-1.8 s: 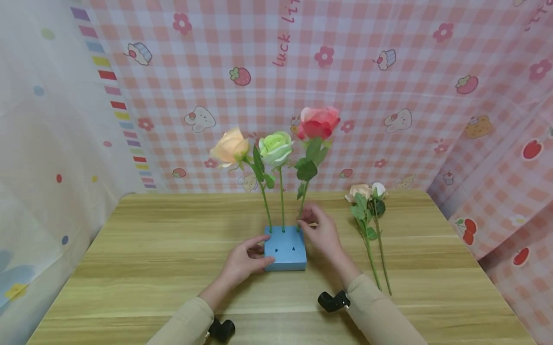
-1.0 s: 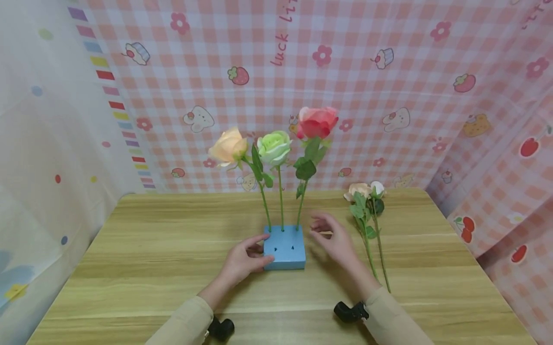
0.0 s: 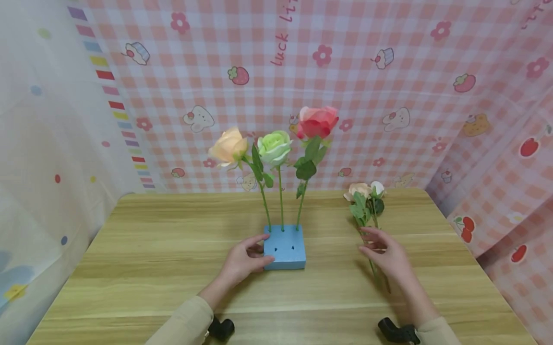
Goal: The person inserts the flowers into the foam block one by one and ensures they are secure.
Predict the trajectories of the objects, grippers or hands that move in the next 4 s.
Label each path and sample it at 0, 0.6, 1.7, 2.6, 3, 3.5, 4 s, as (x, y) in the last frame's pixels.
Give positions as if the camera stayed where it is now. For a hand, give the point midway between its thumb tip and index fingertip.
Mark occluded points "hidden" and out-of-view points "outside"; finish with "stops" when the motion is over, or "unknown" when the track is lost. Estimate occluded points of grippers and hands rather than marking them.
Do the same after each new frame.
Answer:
pale peach rose: (362, 221) (362, 221) (360, 221) (363, 200) (363, 190) (363, 183) (350, 182)
right hand: (355, 234) (363, 241) (361, 247) (359, 234) (355, 228) (350, 225) (337, 225)

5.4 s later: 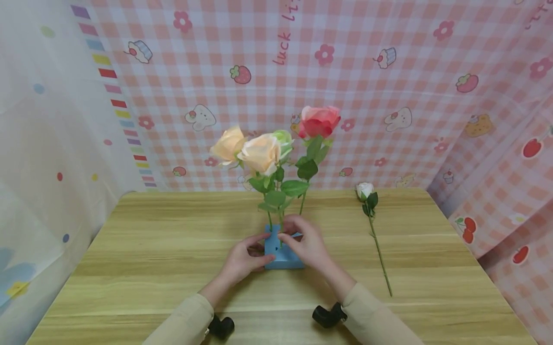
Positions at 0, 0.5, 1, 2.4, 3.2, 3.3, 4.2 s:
right hand: (279, 228) (275, 228) (274, 230) (300, 236) (362, 239) (366, 239) (373, 245)

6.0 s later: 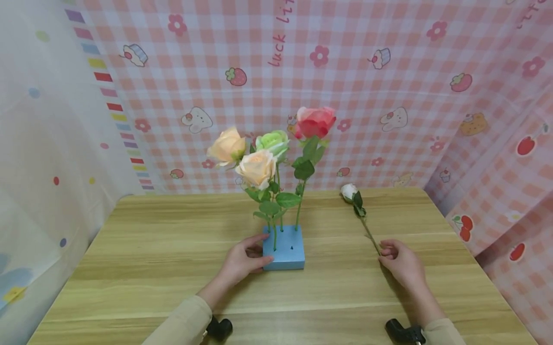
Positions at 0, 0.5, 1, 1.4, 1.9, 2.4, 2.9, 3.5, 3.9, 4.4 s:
white rose: (369, 233) (371, 233) (374, 229) (376, 218) (372, 201) (356, 193) (342, 190) (324, 188) (312, 190) (307, 192)
right hand: (375, 247) (374, 247) (374, 245) (372, 236) (361, 227) (343, 224) (325, 222) (307, 221) (298, 222) (294, 225)

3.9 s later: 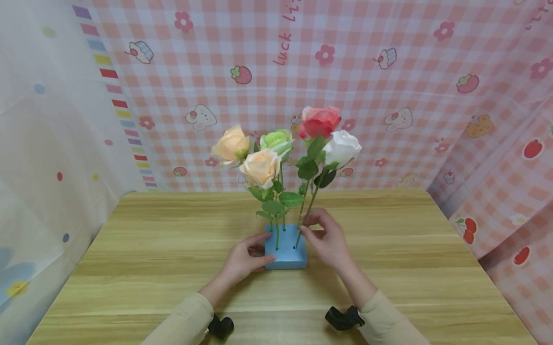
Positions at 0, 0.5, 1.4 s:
white rose: (316, 190) (311, 192) (307, 197)

